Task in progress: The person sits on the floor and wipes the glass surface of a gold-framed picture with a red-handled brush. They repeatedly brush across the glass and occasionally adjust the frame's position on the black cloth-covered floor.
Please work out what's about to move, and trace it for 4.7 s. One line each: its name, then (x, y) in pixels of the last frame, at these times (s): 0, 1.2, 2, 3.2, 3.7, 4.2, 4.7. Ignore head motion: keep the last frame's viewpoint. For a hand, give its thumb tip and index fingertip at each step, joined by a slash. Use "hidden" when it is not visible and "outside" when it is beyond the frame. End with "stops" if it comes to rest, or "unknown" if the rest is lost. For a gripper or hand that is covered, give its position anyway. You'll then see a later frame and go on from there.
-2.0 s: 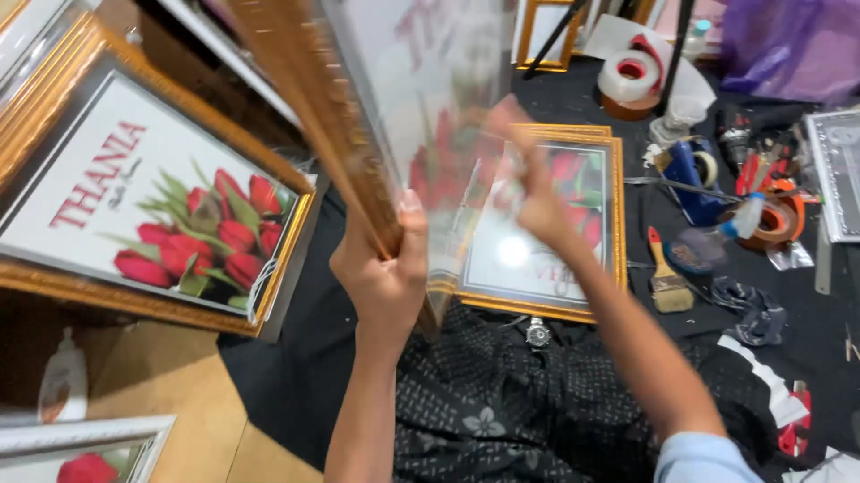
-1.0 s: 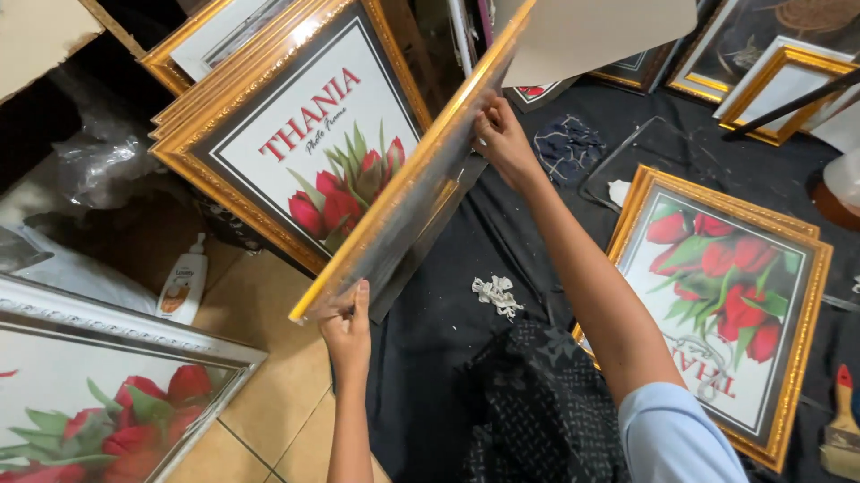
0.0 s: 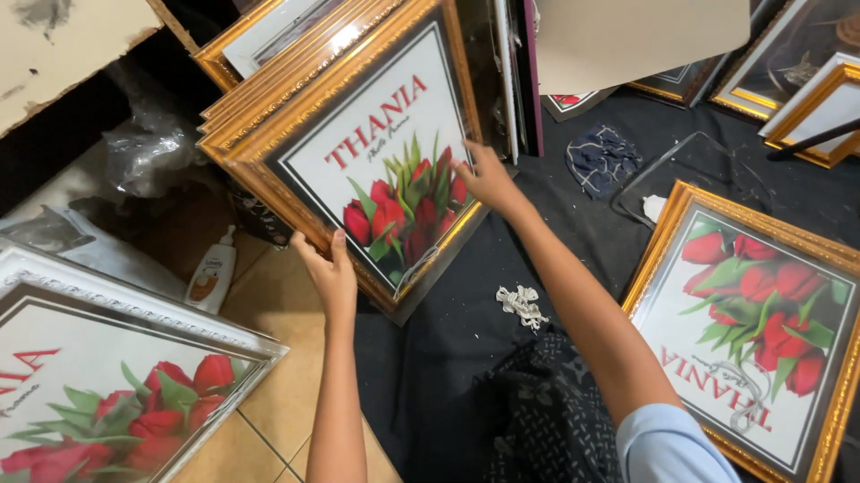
large gold-framed tulip picture: (376, 158) (378, 210) stops
red-handled brush: outside outside outside hidden outside (766, 407) hidden
left hand: (339, 228)/(304, 224) (677, 330)/(648, 296) (648, 324)/(625, 307) (642, 322)/(626, 309) (648, 327)/(625, 303) (675, 357)/(637, 301) (648, 338)/(623, 302)
right hand: (447, 165)/(458, 143) (800, 417)/(814, 415) (851, 459)/outside (832, 469)/(816, 454) (815, 415)/(813, 413) (708, 415)/(697, 403) outside/(859, 467)

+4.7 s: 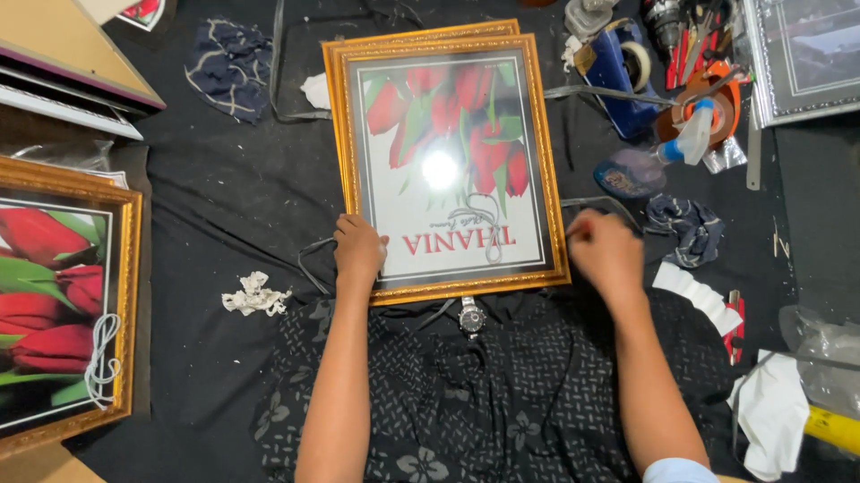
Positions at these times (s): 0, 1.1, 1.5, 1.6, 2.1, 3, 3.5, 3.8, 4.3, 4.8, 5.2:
red-handled brush: hidden (420, 316) (520, 220) (478, 237) (401, 227) (564, 175) (531, 167) (513, 163) (372, 172) (501, 132) (495, 127)
left hand: (387, 238)/(347, 218) (383, 214)/(355, 196) (337, 178)/(318, 158) (319, 175)/(306, 155) (293, 180)/(285, 169) (290, 179)/(280, 174) (309, 183)/(301, 178) (292, 182)/(288, 177) (272, 187)/(263, 182) (284, 180)/(279, 176) (284, 178)/(282, 175)
right hand: (577, 236)/(572, 236) (422, 326)/(411, 310) (522, 233)/(512, 214) (485, 261)/(466, 232) (389, 226)/(390, 222) (563, 168)/(565, 164) (359, 196)/(368, 183) (507, 153)/(517, 146) (374, 193)/(359, 176) (498, 124)/(501, 117) (501, 130)/(493, 123)

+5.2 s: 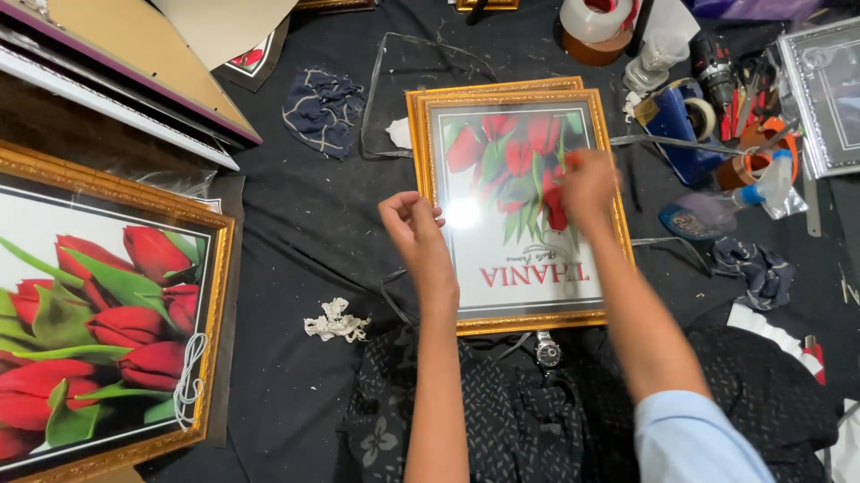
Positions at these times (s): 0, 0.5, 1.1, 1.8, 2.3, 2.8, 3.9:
red-handled brush: (570, 166) (465, 156) (552, 153) (649, 116) (420, 103) hidden (585, 93)
left hand: (423, 201)/(416, 199) (415, 204)/(409, 200) (427, 198)/(420, 196) (421, 195)/(422, 193) (424, 198)/(420, 196) (428, 196)/(423, 194) (382, 211)/(368, 212)
right hand: (575, 169)/(567, 162) (460, 152)/(467, 160) (570, 146)/(562, 141) (653, 131)/(645, 107) (409, 101)/(406, 96) (622, 85)/(616, 86) (591, 90)/(587, 89)

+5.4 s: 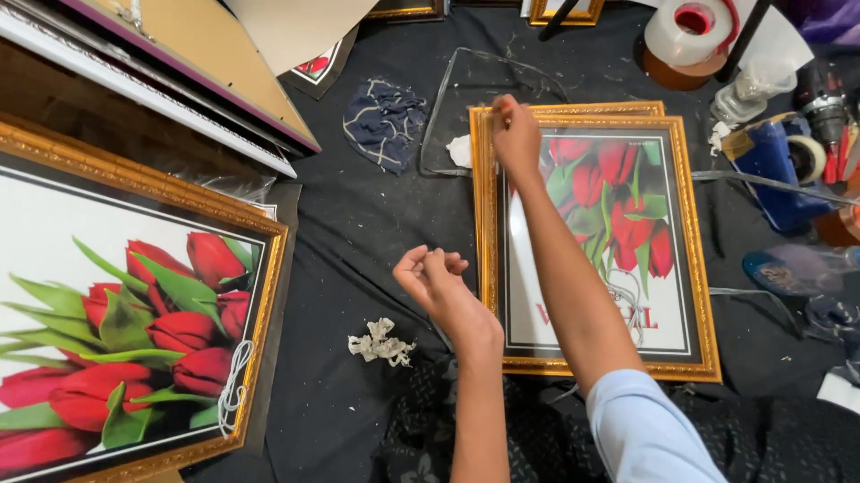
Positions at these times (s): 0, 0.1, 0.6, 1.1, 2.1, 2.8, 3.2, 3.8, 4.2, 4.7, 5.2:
red-handled brush: (499, 113) (483, 115) (600, 119) (583, 128) (690, 126) (747, 237) (744, 380) (663, 386) (575, 387) (532, 337) (513, 343)
left hand: (440, 255)/(424, 257) (441, 252)/(427, 254) (434, 256)/(431, 258) (447, 252)/(443, 251) (500, 242)/(497, 238) (584, 282)/(554, 263) (588, 279)/(559, 258) (549, 246)/(532, 232) (519, 237)/(502, 229) (456, 248)/(443, 246) (448, 253)/(434, 252)
right hand: (498, 115)/(493, 113) (484, 120)/(475, 123) (604, 114)/(596, 108) (589, 142)/(581, 124) (694, 138)/(692, 132) (742, 246)/(741, 241) (744, 395)/(739, 383) (651, 390)/(647, 380) (571, 398)/(567, 390) (514, 358)/(519, 358) (508, 356)/(503, 352)

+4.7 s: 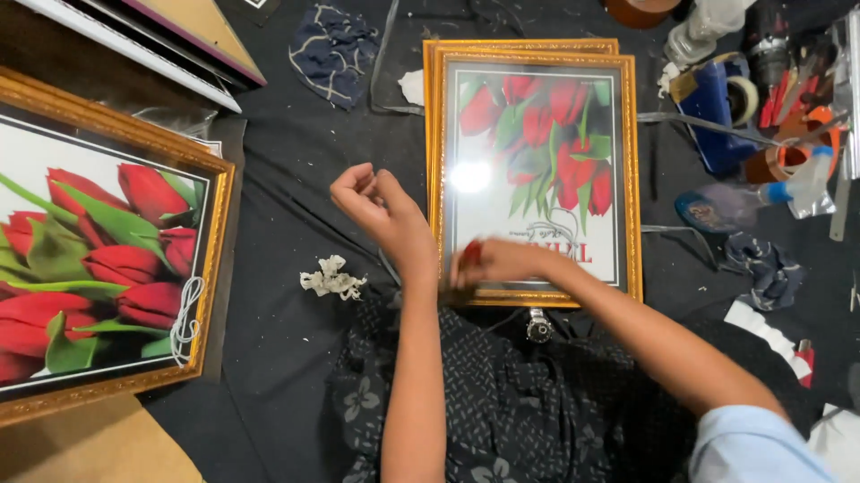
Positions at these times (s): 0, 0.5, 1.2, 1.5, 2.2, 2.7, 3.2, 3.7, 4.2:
red-handled brush: (465, 268) (453, 277) (524, 77) (432, 107) (597, 57) (462, 55) (610, 109) (564, 125) (441, 178)
left hand: (381, 174)/(368, 172) (370, 178)/(357, 176) (382, 177)/(369, 175) (395, 176)/(382, 175) (388, 172)/(378, 170) (393, 173)/(387, 172) (409, 171)/(402, 169) (402, 177)/(395, 174) (408, 178)/(399, 178)
right hand: (447, 287)/(453, 288) (446, 288)/(443, 286) (520, 76)/(512, 75) (426, 103)/(428, 103) (604, 35)/(611, 43) (459, 59)/(458, 64) (632, 98)/(624, 96) (575, 116)/(574, 113) (441, 190)/(427, 180)

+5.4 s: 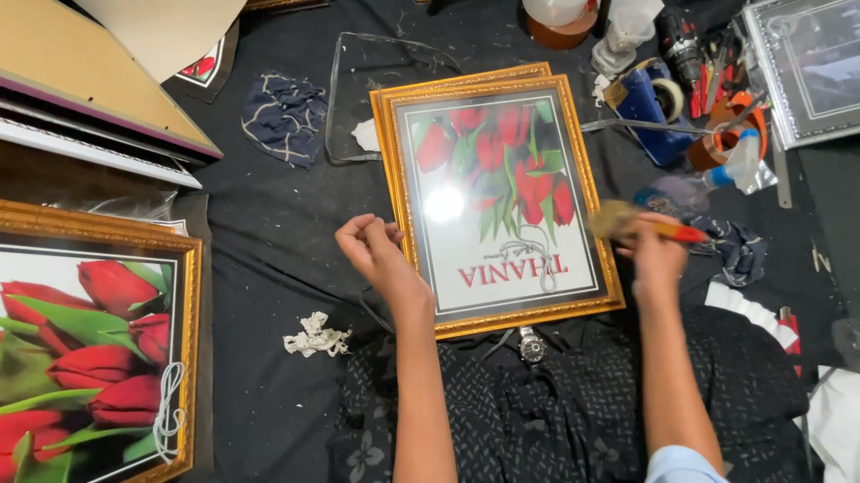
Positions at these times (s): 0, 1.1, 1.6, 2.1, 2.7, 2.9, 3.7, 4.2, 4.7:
red-handled brush: (642, 225) (491, 308) (625, 300) (464, 318) (475, 283) (440, 271) (451, 283) (623, 216) (559, 269)
left hand: (380, 224)/(372, 222) (380, 224)/(371, 223) (378, 224)/(371, 224) (379, 226)/(372, 227) (401, 222)/(392, 221) (399, 222)/(390, 223) (419, 222)/(410, 221) (498, 259)/(482, 236) (478, 267)/(462, 237)
right hand: (637, 221)/(641, 216) (497, 341)/(485, 314) (625, 301)/(622, 299) (460, 321)/(453, 320) (484, 310)/(466, 289) (424, 274)/(418, 272) (438, 291)/(426, 276) (617, 221)/(613, 211) (556, 271)/(540, 269)

